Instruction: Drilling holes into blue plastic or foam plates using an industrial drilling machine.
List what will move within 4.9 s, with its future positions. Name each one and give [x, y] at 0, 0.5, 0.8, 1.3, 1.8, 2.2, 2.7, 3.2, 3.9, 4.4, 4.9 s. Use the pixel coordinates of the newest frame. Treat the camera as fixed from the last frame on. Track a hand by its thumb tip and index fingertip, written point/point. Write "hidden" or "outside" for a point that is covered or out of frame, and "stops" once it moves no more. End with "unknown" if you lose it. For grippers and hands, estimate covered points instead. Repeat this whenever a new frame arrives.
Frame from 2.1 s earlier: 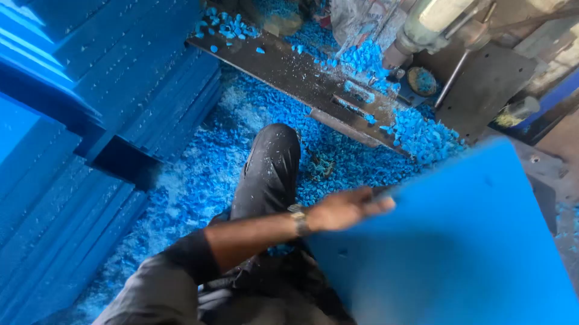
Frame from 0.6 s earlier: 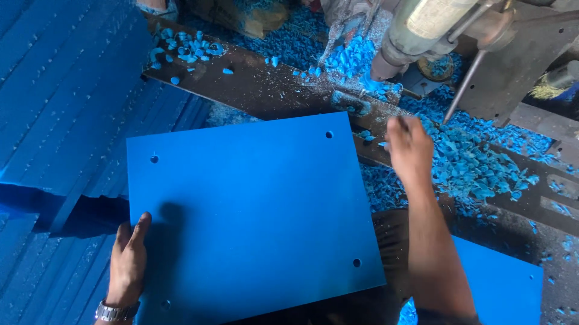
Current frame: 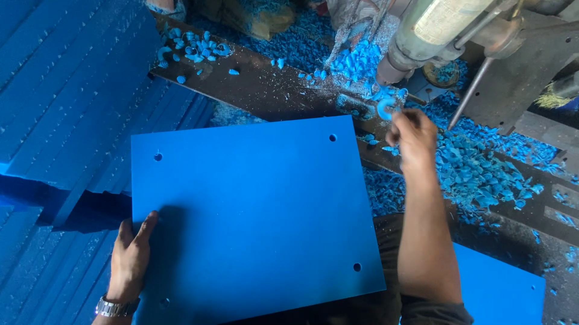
right hand: [394, 116]/[395, 120] [381, 99]/[382, 101] [380, 109]/[379, 110] [377, 95]/[377, 98] [383, 152]/[387, 159] [362, 150]/[370, 138] [376, 96]/[377, 95] [396, 110]/[397, 110] [377, 100]/[382, 100] [403, 142]/[403, 130] [397, 194]/[404, 186]

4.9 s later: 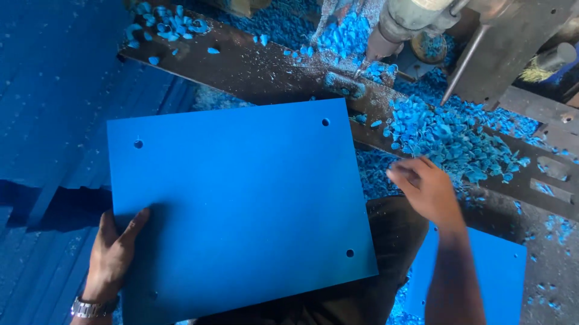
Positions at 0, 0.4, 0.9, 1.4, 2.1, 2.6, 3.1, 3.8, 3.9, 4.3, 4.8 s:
blue plastic plate with four corner holes: [240, 208] [244, 202] [238, 200] [233, 201] [254, 196] [255, 186] [253, 192] [249, 192] [249, 191] [255, 202] [271, 174]
metal drill press feed lever: [463, 65] [463, 65] [463, 65] [463, 65] [463, 65] [463, 65] [463, 65] [463, 65] [478, 23] [497, 54] [488, 51]
pile of blue plastic shavings: [454, 140] [454, 140] [469, 118] [510, 141] [516, 141] [523, 142] stops
left hand: [142, 212]/[130, 206] [144, 213]/[138, 208] [139, 220]/[135, 213] [135, 225]/[128, 217] [164, 212]/[129, 197] [175, 204]/[128, 176] [170, 212]/[126, 183] [158, 216]/[128, 194] [158, 216]/[127, 194] [159, 235]/[134, 208] [174, 196]/[151, 173]
right hand: [391, 173]/[398, 166] [376, 135]/[360, 116] [386, 131]/[392, 109] [446, 103]/[453, 92] outside unknown

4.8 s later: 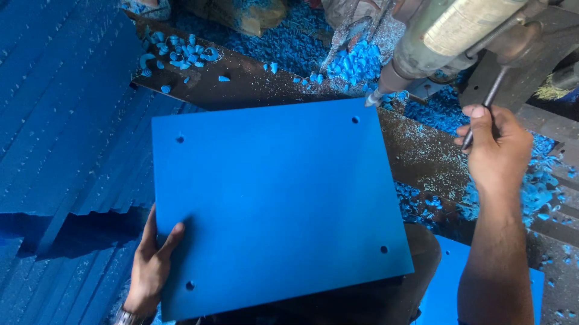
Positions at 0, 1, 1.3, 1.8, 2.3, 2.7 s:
blue plastic plate with four corner holes: [276, 203] [285, 184] [285, 184] [292, 181] [284, 185] [285, 186]
metal drill press feed lever: [485, 107] [489, 107] [488, 114] [484, 125] [491, 126] [493, 123]
left hand: [181, 226]/[159, 202] [186, 210]/[170, 190] [191, 204]/[161, 179] [319, 132]/[308, 97] [315, 123]/[305, 88] [315, 123]/[306, 88]
right hand: [477, 108]/[469, 111] [471, 101]/[459, 106] [470, 102]/[459, 108] [476, 102]/[464, 107] [466, 106]/[451, 112] [465, 105]/[450, 110]

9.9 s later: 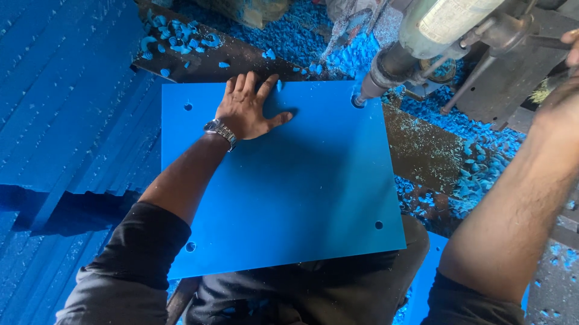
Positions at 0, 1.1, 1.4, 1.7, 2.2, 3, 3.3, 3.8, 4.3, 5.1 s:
metal drill press feed lever: [468, 84] [467, 81] [467, 76] [467, 77] [466, 81] [466, 75] [470, 71] [469, 73] [464, 69] [483, 58]
right hand: outside/[569, 75] outside/[565, 79] outside/[555, 85] outside/[555, 92] outside/[552, 108] outside/[548, 109] outside/[551, 111] outside/[556, 112] [567, 103]/[538, 111] [573, 111]/[540, 107]

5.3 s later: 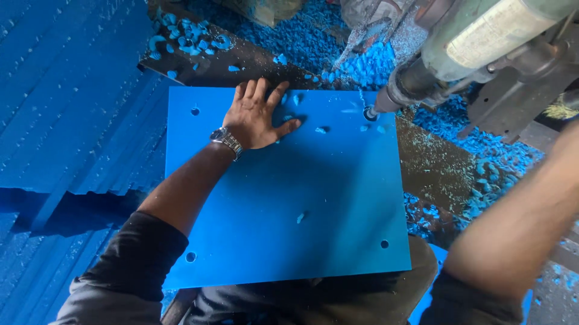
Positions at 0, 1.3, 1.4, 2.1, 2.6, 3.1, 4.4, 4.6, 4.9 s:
blue plastic plate with four corner holes: [284, 182] [285, 184] [284, 183] [281, 208] [274, 206] [274, 206] [279, 205] [274, 199] [276, 193]
metal drill press feed lever: [502, 101] [495, 112] [495, 111] [498, 114] [496, 113] [497, 115] [507, 109] [514, 107] [523, 106]
left hand: [298, 123]/[283, 80] [403, 286]/[413, 261] [399, 290]/[408, 266] [393, 220]/[391, 202] [395, 199]/[394, 190] [410, 235]/[412, 220] outside outside [183, 320]/[174, 288]
right hand: outside/[577, 85] [507, 123]/[468, 142] [507, 123]/[468, 142] [509, 128]/[470, 144] [502, 131]/[465, 145] [504, 131]/[466, 145] [515, 125]/[476, 142] [524, 124]/[482, 143] [530, 125]/[487, 141]

